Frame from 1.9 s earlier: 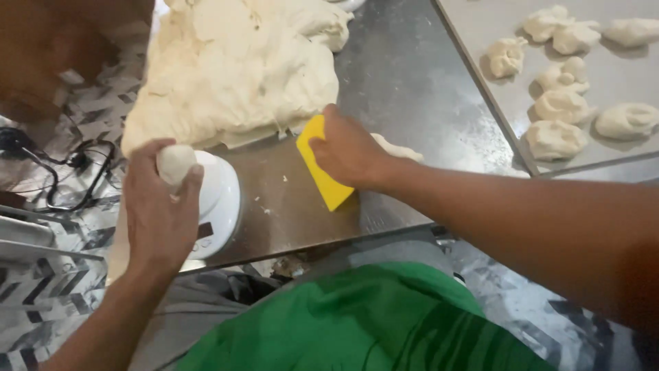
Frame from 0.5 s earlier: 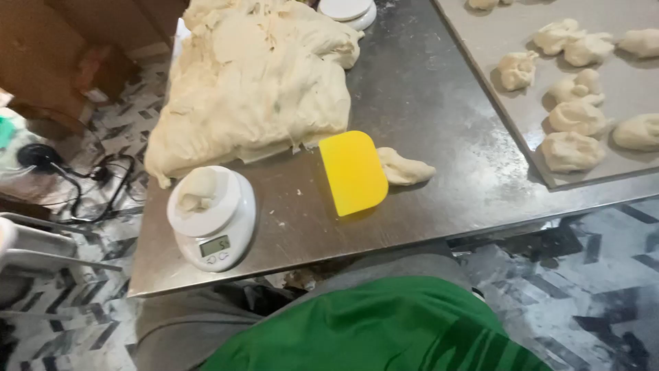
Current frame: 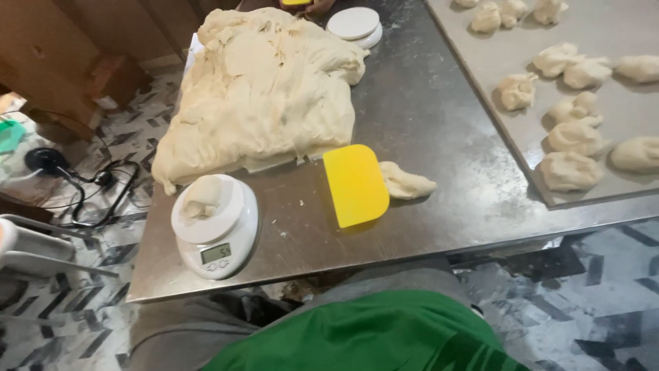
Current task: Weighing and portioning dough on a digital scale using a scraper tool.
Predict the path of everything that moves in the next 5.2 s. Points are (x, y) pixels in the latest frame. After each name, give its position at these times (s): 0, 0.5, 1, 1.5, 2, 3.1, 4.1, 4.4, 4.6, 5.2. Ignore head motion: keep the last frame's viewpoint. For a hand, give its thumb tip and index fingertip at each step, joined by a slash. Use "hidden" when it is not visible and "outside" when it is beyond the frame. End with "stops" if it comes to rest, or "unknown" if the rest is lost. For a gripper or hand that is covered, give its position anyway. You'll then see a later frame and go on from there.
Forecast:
yellow plastic dough scraper: (356, 185) (356, 185) (370, 185) (439, 153) (454, 171) (494, 171) (412, 203) (486, 162) (482, 163) (456, 181)
folded dough portion: (202, 199) (202, 199) (202, 199) (202, 199) (232, 188) outside stops
cut dough portion: hidden hidden hidden hidden hidden (444, 189) (353, 216) (253, 212) (299, 211) (299, 211)
tapered dough piece: (407, 182) (407, 182) (404, 182) (402, 182) (447, 187) (447, 187) (447, 187) (447, 187) (447, 187) (406, 194)
left hand: outside/(426, 303) (360, 222)/(345, 187) (389, 236)/(331, 164) (379, 207)/(368, 153) (270, 186)/(233, 163) (411, 198)/(403, 168) (329, 208)/(301, 185) (240, 211)/(201, 190) (292, 191)/(257, 162) (419, 204)/(391, 187)

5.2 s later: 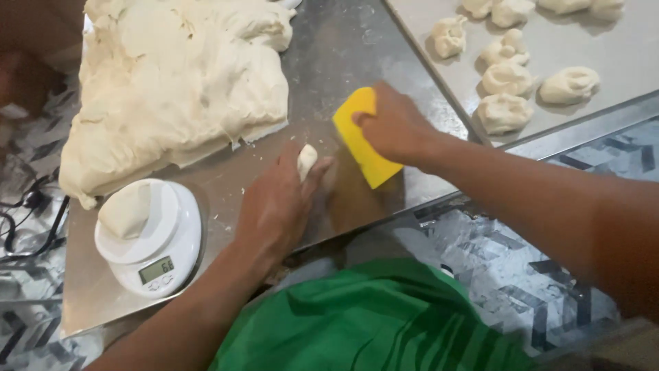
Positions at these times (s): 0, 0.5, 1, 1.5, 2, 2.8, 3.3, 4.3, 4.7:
yellow plastic dough scraper: (366, 138) (380, 128) (321, 159) (283, 188) (393, 114) (392, 135) (340, 144) (302, 178) (318, 161)
cut dough portion: (126, 213) (116, 219) (260, 182) (249, 199) (196, 203) (111, 209) hidden hidden (116, 204)
tapered dough piece: (307, 161) (319, 147) (319, 147) (319, 147) (319, 147) (320, 141) (294, 166) stops
left hand: (333, 169)/(307, 155) (207, 178)/(161, 151) (263, 186)/(252, 160) (246, 205)/(241, 179) (217, 196)/(141, 162) (353, 174)/(327, 117) (162, 177)/(165, 157) (146, 193)/(128, 206) (155, 202)/(88, 209)
right hand: (351, 122)/(364, 106) (372, 105)/(386, 103) (309, 130)/(320, 119) (268, 177)/(274, 150) (378, 91)/(394, 75) (384, 111)/(394, 107) (334, 116)/(341, 117) (290, 146)/(292, 151) (284, 144)/(285, 171)

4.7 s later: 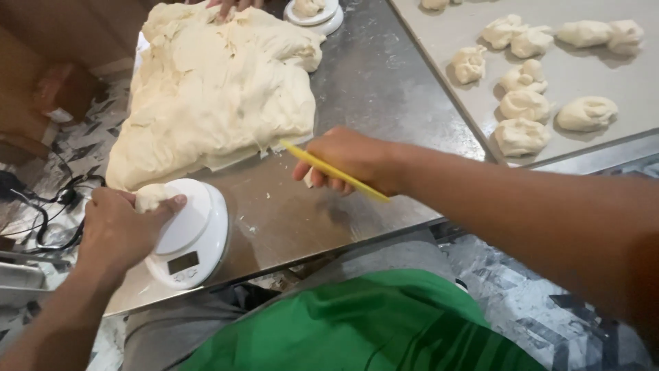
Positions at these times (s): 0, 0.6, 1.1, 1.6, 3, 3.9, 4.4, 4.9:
yellow plastic dough scraper: (334, 170) (519, 94) (412, 148) (302, 206) (400, 154) (310, 181) (331, 194) (364, 157)
cut dough portion: (151, 198) (493, 64) (642, 57) stops
tapered dough piece: (310, 177) (351, 155) (326, 163) (227, 187) (165, 199) (274, 195) (178, 198) (178, 198)
small dough scrap: hidden hidden hidden hidden hidden hidden (303, 187) (314, 171)
left hand: (184, 199)/(126, 202) (366, 172)/(339, 123) (335, 182)/(322, 150) (243, 191)/(211, 180) (174, 203)/(134, 203) (282, 198)/(260, 181) (289, 202)/(268, 193) (306, 181)/(303, 163)
right hand: (303, 152)/(303, 177) (488, 81)/(494, 90) (402, 121)/(412, 120) (287, 182)/(293, 167) (392, 133)/(397, 134) (302, 172)/(318, 144) (329, 170)/(342, 149) (360, 136)/(379, 116)

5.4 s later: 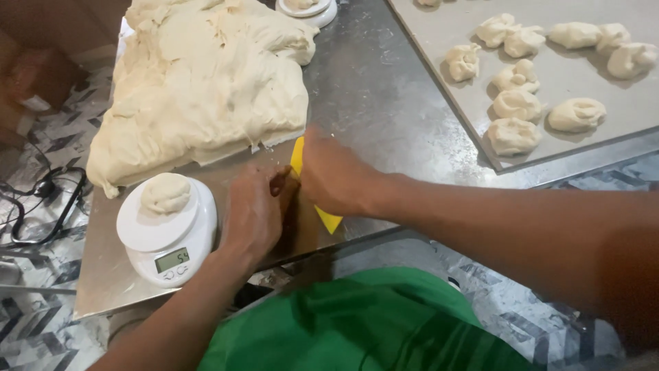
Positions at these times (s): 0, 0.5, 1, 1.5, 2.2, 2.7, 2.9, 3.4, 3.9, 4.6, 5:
yellow plastic dough scraper: (314, 194) (299, 184) (322, 173) (586, 62) (300, 126) (56, 101) (66, 129) (75, 141) (70, 152) (136, 27) (129, 99)
tapered dough piece: (166, 194) (179, 180) (191, 166) (595, 28) hidden hidden hidden hidden hidden hidden hidden
long thick dough strip: hidden hidden hidden hidden hidden hidden hidden hidden (82, 153) (208, 168) (216, 176)
left hand: (284, 185)/(286, 172) (220, 187)/(208, 192) (215, 172)/(206, 186) (370, 188)/(338, 138) (219, 202)/(160, 179) (117, 159)/(100, 196) (129, 152)/(88, 172) (120, 155)/(79, 170) (107, 148)/(93, 151) (174, 133)/(127, 130) (182, 147)/(164, 146)
right hand: (310, 169)/(315, 151) (290, 167)/(295, 162) (294, 156)/(291, 179) (572, 45)/(570, 62) (291, 107)/(289, 116) (57, 95)/(69, 92) (71, 128)/(59, 109) (89, 144)/(79, 130) (87, 143)/(80, 125) (133, 18)/(137, 8) (139, 105)/(131, 85)

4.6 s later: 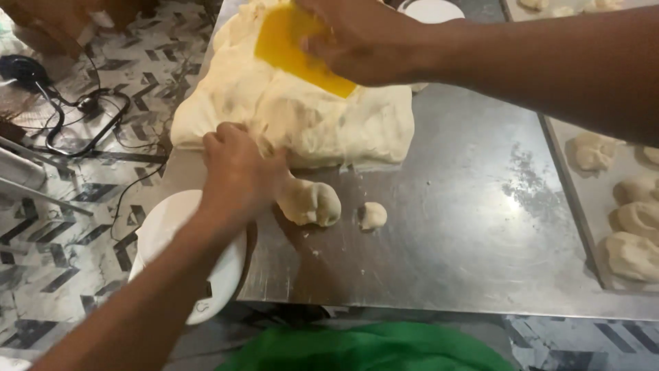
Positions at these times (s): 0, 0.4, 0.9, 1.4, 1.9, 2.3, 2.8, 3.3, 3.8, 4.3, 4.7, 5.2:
yellow plastic dough scraper: (299, 49) (259, 114) (254, 133) (292, 199) (395, 95) (342, 127) (332, 137) (379, 139) (411, 134) (431, 174) (510, 246) (512, 301)
long thick dough strip: (306, 200) (305, 206) (311, 208) (339, 238) (325, 236) (332, 249) (332, 245) (398, 259) (377, 239) (404, 247) (458, 272) (427, 259)
left hand: (288, 158)/(240, 137) (283, 168)/(264, 159) (286, 183)/(275, 170) (345, 209)/(302, 187) (366, 161)/(346, 184) (354, 179)/(340, 171) (417, 230)/(413, 192) (420, 213)/(405, 210) (416, 193)/(389, 150) (413, 215)/(420, 182) (476, 287)/(473, 204) (397, 307)/(384, 247)
right hand: (302, 42)/(305, 29) (266, 123)/(266, 100) (262, 140)/(265, 125) (296, 189)/(287, 175) (395, 99)/(397, 80) (347, 138)/(345, 120) (334, 150)/(322, 124) (395, 150)/(397, 146) (423, 141)/(426, 129) (419, 170)/(418, 153) (508, 233)/(514, 215) (503, 256)/(493, 228)

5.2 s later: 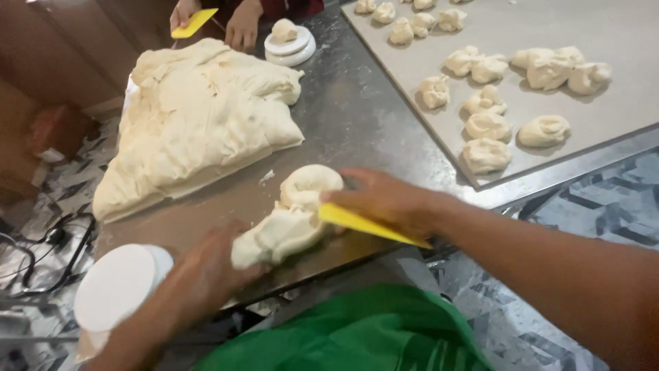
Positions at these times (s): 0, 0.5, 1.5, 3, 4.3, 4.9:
yellow plastic dough scraper: (371, 225) (398, 168) (357, 190) (369, 180) (298, 188) (255, 187)
white digital kitchen scale: (122, 294) (122, 294) (122, 294) (178, 250) (184, 235) (184, 235)
long thick dough strip: (288, 218) (327, 188) (312, 182) (339, 176) (376, 168) (370, 167)
left hand: (272, 263)/(256, 223) (299, 232)/(300, 203) (302, 209)/(297, 147) (205, 251)/(122, 229) (269, 216)/(268, 174) (257, 240)/(246, 218)
right hand: (336, 191)/(343, 177) (371, 142)/(368, 150) (341, 141)/(362, 125) (329, 162)/(328, 172) (291, 168)/(307, 156) (257, 201)/(267, 172)

